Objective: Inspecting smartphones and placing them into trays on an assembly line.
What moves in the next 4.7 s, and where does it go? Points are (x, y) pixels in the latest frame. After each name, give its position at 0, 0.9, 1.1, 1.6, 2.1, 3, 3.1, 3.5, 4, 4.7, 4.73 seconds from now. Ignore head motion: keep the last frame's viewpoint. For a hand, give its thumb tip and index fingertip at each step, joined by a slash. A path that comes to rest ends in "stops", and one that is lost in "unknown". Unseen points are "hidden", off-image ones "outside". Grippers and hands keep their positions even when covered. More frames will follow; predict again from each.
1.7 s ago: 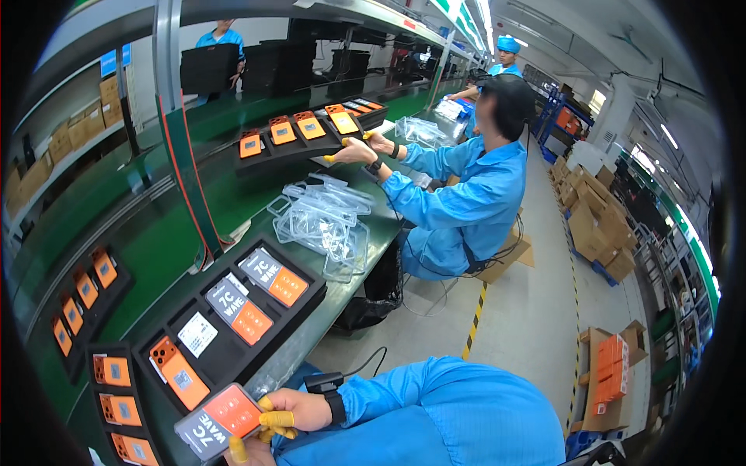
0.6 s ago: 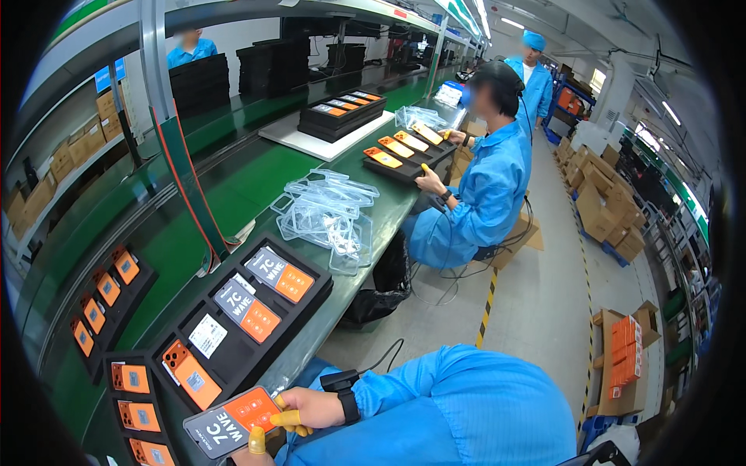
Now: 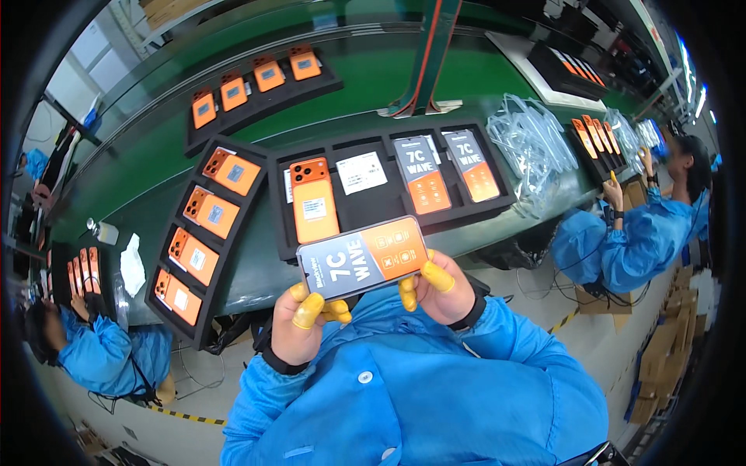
orange smartphone with 7C WAVE screen film: (362, 259) (385, 268) (380, 269) (384, 273) (392, 266) (403, 258) (394, 266) (353, 275) (352, 271) (364, 184) (364, 184)
left hand: (312, 295)/(332, 289) (346, 310)/(358, 304) (341, 317)/(362, 303) (353, 325)/(372, 317) (359, 313)/(370, 303) (351, 302)/(365, 291) (356, 292)/(368, 287) (297, 277)/(311, 274) (294, 249)/(311, 244) (297, 248)/(295, 235) (298, 249)/(295, 235)
right hand: (420, 264)/(408, 273) (368, 298)/(362, 303) (369, 298)/(358, 303) (383, 293)/(358, 303) (383, 290)/(368, 296) (385, 281)/(372, 286) (380, 292)/(367, 297) (427, 279)/(403, 269) (403, 282)/(381, 260) (387, 211)/(396, 193) (389, 213)/(398, 194)

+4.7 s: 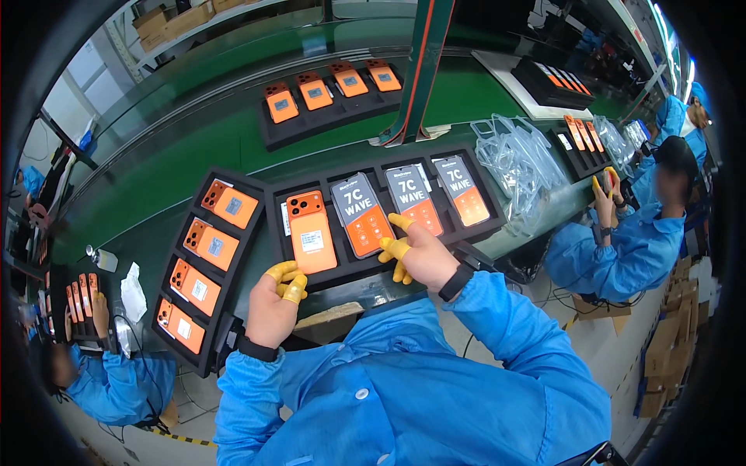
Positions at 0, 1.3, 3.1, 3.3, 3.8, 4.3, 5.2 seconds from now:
orange smartphone with 7C WAVE screen film: (310, 233) (310, 233) (310, 233) (310, 232) (322, 222) (332, 230) (316, 313)
clear phone case: hidden (519, 216) (267, 336) (265, 336) (299, 351) (297, 308) (321, 306)
left hand: (300, 279)/(296, 265) (283, 261)/(280, 251) (241, 344)/(266, 299) (240, 343)/(264, 300) (297, 348)/(293, 312) (282, 308)/(278, 290) (299, 302)/(306, 279)
right hand: (387, 242)/(394, 221) (528, 219)/(534, 219) (298, 246)/(323, 211) (299, 248)/(324, 209) (320, 220)/(338, 213) (363, 235)/(351, 203) (357, 316)/(335, 285)

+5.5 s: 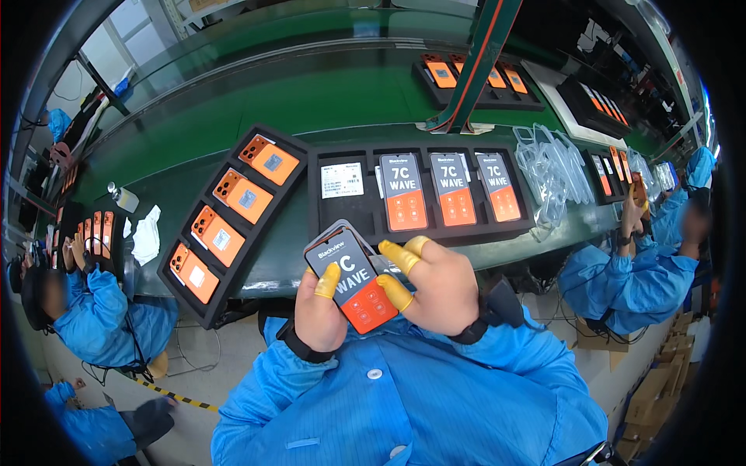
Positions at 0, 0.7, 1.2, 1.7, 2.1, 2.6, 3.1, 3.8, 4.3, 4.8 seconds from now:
orange smartphone with 7C WAVE screen film: (352, 281) (353, 299) (343, 293) (353, 303) (362, 308) (369, 303) (368, 306) (366, 307) (353, 293) (350, 290)
clear phone case: (354, 276) (356, 296) (343, 292) (353, 302) (364, 306) (370, 301) (369, 305) (366, 306) (353, 293) (350, 290)
left hand: (335, 265)/(345, 249) (331, 277)/(348, 266) (319, 273)/(335, 263) (333, 294)/(311, 260) (341, 306)/(319, 264) (350, 304)/(328, 263) (354, 305)/(332, 266) (337, 290)/(345, 266) (313, 269)/(331, 257) (325, 277)/(348, 267)
right hand: (393, 281)/(388, 244) (388, 308)/(377, 299) (378, 333)/(372, 324) (389, 329)/(382, 328) (379, 312)/(360, 302) (382, 304)/(364, 290) (383, 306)/(362, 294) (381, 301)/(359, 301) (400, 323)/(402, 330) (396, 311)/(400, 325)

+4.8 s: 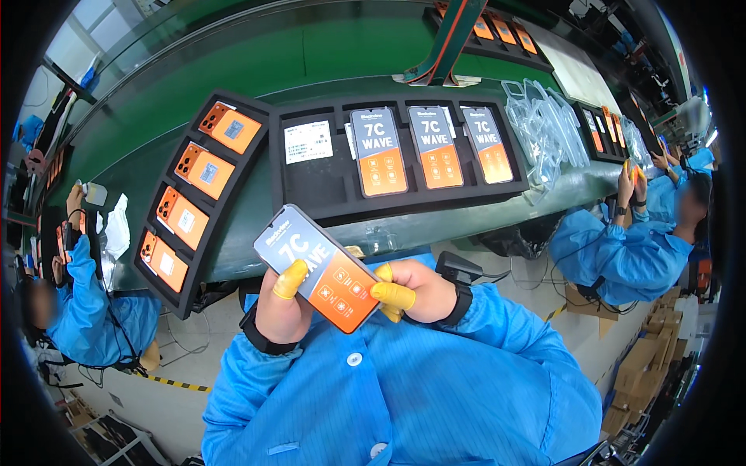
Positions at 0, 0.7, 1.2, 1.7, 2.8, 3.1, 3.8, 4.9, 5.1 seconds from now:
orange smartphone with 7C WAVE screen film: (319, 269) (324, 255) (322, 247) (323, 245) (342, 254) (331, 246) (325, 245) (370, 238) (373, 234)
clear phone case: (319, 269) (324, 255) (322, 249) (323, 247) (343, 255) (331, 246) (325, 245) (370, 238) (373, 234)
left hand: (289, 259)/(316, 243) (291, 260)/(310, 240) (314, 271)/(328, 250) (318, 269)/(328, 247) (321, 269)/(348, 249) (312, 261)/(332, 237) (327, 269)/(338, 249) (320, 267)/(335, 259) (337, 279)/(347, 263)
right hand: (374, 290)/(380, 304) (369, 304)/(359, 301) (375, 292)/(358, 288) (379, 278)/(356, 277) (375, 322)/(366, 298) (374, 323)/(360, 286) (381, 273)/(375, 286) (353, 276)/(343, 277) (358, 272)/(347, 273)

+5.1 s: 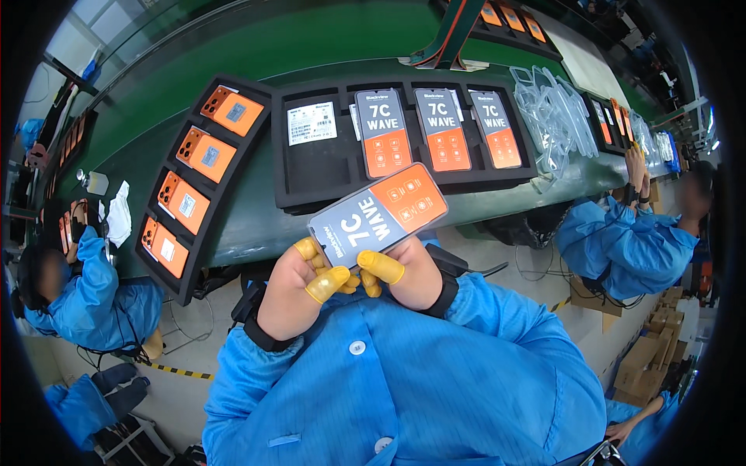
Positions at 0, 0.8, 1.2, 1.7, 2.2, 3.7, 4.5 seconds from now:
orange smartphone with 7C WAVE screen film: (378, 217) (385, 220) (387, 221) (383, 224) (383, 226) (386, 238) (384, 246)
clear phone case: (378, 217) (385, 220) (387, 221) (383, 224) (383, 226) (386, 238) (384, 246)
left hand: (340, 263)/(350, 247) (351, 271)/(357, 256) (351, 271)/(361, 257) (349, 285)/(367, 277) (354, 294)/(370, 282) (336, 301)/(367, 285) (340, 283)/(344, 292)
right hand: (361, 256)/(350, 258) (361, 265)/(347, 256) (365, 261)/(351, 255) (369, 260)/(354, 261) (374, 258)/(356, 259) (379, 250)/(355, 253) (441, 245)/(410, 237)

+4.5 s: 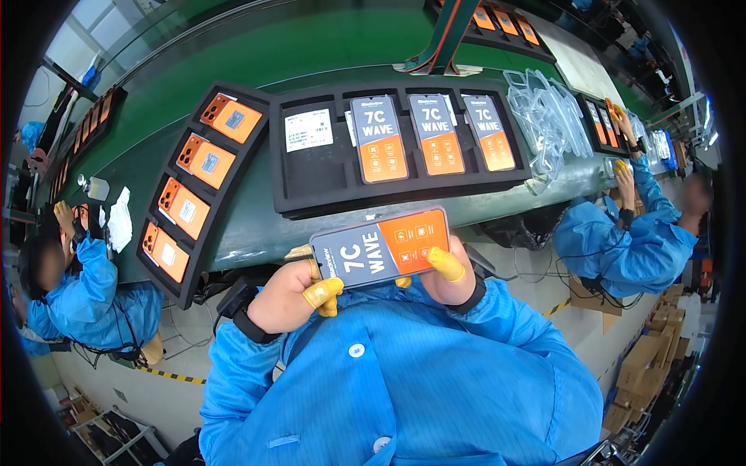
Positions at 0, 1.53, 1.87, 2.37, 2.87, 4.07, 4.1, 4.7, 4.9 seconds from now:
orange smartphone with 7C WAVE screen film: (380, 248) (313, 151) (312, 147) (315, 146) (309, 156) stops
clear phone case: (380, 248) (313, 151) (312, 147) (315, 146) (309, 156) stops
black foam four-slot tray: (408, 140) (408, 140) (408, 140) (408, 140) (406, 141) (402, 145) (402, 145) (397, 158) (402, 156)
left hand: (338, 285)/(342, 294) (295, 167)/(283, 142) (294, 165)/(285, 142) (306, 174)/(295, 148) (333, 181)/(321, 155) (273, 209)/(262, 189) (277, 203)/(267, 185) (277, 231)/(262, 207) (249, 256)/(236, 237)
right hand: (435, 247)/(406, 240) (332, 185)/(340, 165) (337, 202)/(342, 176) (397, 205)/(395, 176) (373, 190)/(382, 162) (509, 163)/(516, 153) (510, 164)/(515, 154) (510, 174)/(512, 163) (539, 149)/(538, 138)

